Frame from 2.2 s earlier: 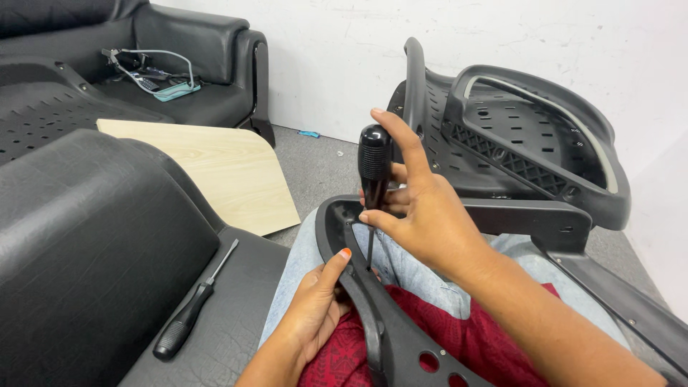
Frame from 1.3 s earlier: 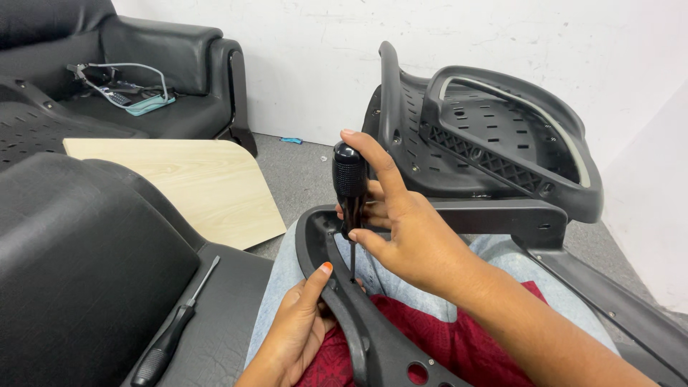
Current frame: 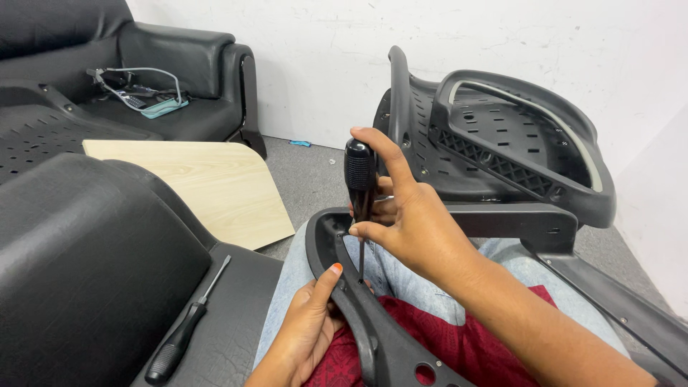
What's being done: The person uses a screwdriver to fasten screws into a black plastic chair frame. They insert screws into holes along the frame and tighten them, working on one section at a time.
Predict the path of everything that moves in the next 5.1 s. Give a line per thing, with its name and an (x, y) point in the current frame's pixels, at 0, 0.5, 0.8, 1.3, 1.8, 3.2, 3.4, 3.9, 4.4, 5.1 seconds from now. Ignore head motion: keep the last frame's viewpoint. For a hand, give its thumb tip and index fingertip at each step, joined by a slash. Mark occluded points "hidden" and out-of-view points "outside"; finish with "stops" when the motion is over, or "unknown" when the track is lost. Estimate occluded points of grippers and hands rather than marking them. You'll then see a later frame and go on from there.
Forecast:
black-handled screwdriver: (360, 202) (361, 199) (362, 200) (370, 196) (405, 196) (362, 198) (349, 205) (352, 205) (355, 202) (374, 197)
right hand: (352, 230)/(360, 131) (345, 230)/(366, 127) (346, 229)/(370, 125) (364, 231)/(382, 124) (385, 213)/(443, 121) (359, 222)/(368, 127) (349, 232)/(342, 131) (339, 235)/(349, 138) (335, 224)/(354, 129) (362, 221)/(395, 121)

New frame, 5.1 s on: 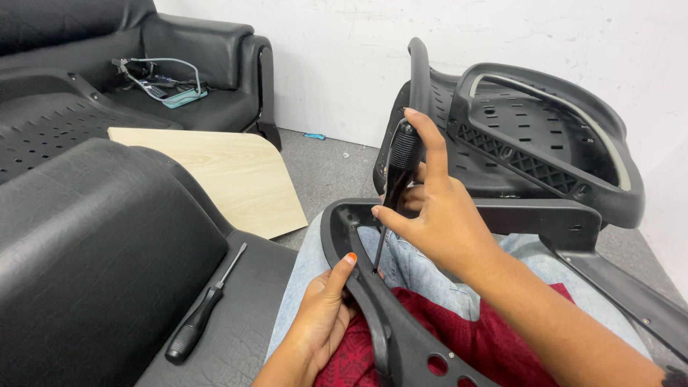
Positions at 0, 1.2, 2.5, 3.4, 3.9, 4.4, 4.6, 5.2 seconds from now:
black-handled screwdriver: (394, 188) (408, 190) (371, 195) (452, 195) (487, 209) (560, 229) (571, 230) (605, 203)
black plastic chair frame: (486, 214) (493, 215) (484, 216) (479, 212) (470, 211) (257, 232) stops
left hand: (347, 254)/(370, 267) (348, 254)/(372, 267) (350, 255)/(373, 267) (352, 253)/(369, 271) (399, 247)/(382, 211) (539, 252)/(526, 242) (547, 249)/(535, 241) (569, 225)/(563, 195)
right hand: (382, 213)/(419, 113) (385, 211)/(442, 109) (356, 221)/(375, 123) (458, 173)/(508, 127) (498, 185)/(548, 156) (607, 211)/(650, 191) (647, 216)/outside (657, 282)/(657, 290)

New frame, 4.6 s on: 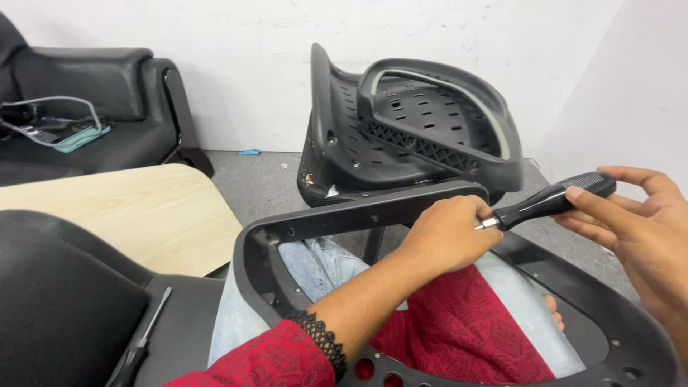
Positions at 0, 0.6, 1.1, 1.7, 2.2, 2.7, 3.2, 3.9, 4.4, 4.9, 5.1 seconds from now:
black-handled screwdriver: (518, 213) (544, 185) (554, 206) (544, 207) (522, 198) (470, 185) (397, 178) (282, 200) (242, 219) (261, 258) (265, 242)
black plastic chair frame: (376, 210) (376, 210) (376, 210) (376, 210) (376, 210) (376, 210) (376, 210) (425, 199) (414, 198) (416, 205) (418, 208)
left hand: (497, 235)/(488, 227) (514, 209)/(507, 180) (524, 227)/(521, 197) (513, 225)/(514, 198) (488, 217)/(492, 190) (446, 208)/(442, 181) (376, 203)/(368, 180) (288, 218)/(263, 210) (280, 236)/(266, 231) (302, 269)/(285, 267) (298, 261)/(279, 261)
right hand: (583, 193)/(619, 176) (606, 250)/(608, 257) (579, 278)/(598, 268) (591, 264)/(596, 261) (546, 232)/(554, 224) (513, 190)/(512, 195) (442, 205)/(443, 206) (325, 205)/(325, 198) (338, 200)/(337, 192) (325, 216)/(324, 208) (313, 232)/(309, 223)

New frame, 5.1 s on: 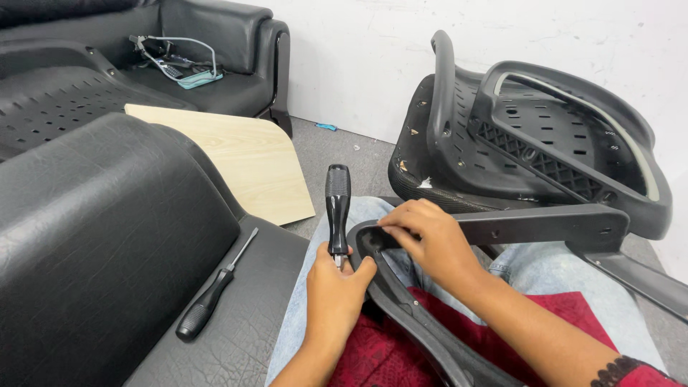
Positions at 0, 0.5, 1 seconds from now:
left hand: (368, 259)/(347, 255) (360, 246)/(346, 243) (362, 237)/(347, 234)
right hand: (389, 233)/(386, 224) (384, 256)/(380, 246) (383, 256)/(378, 249)

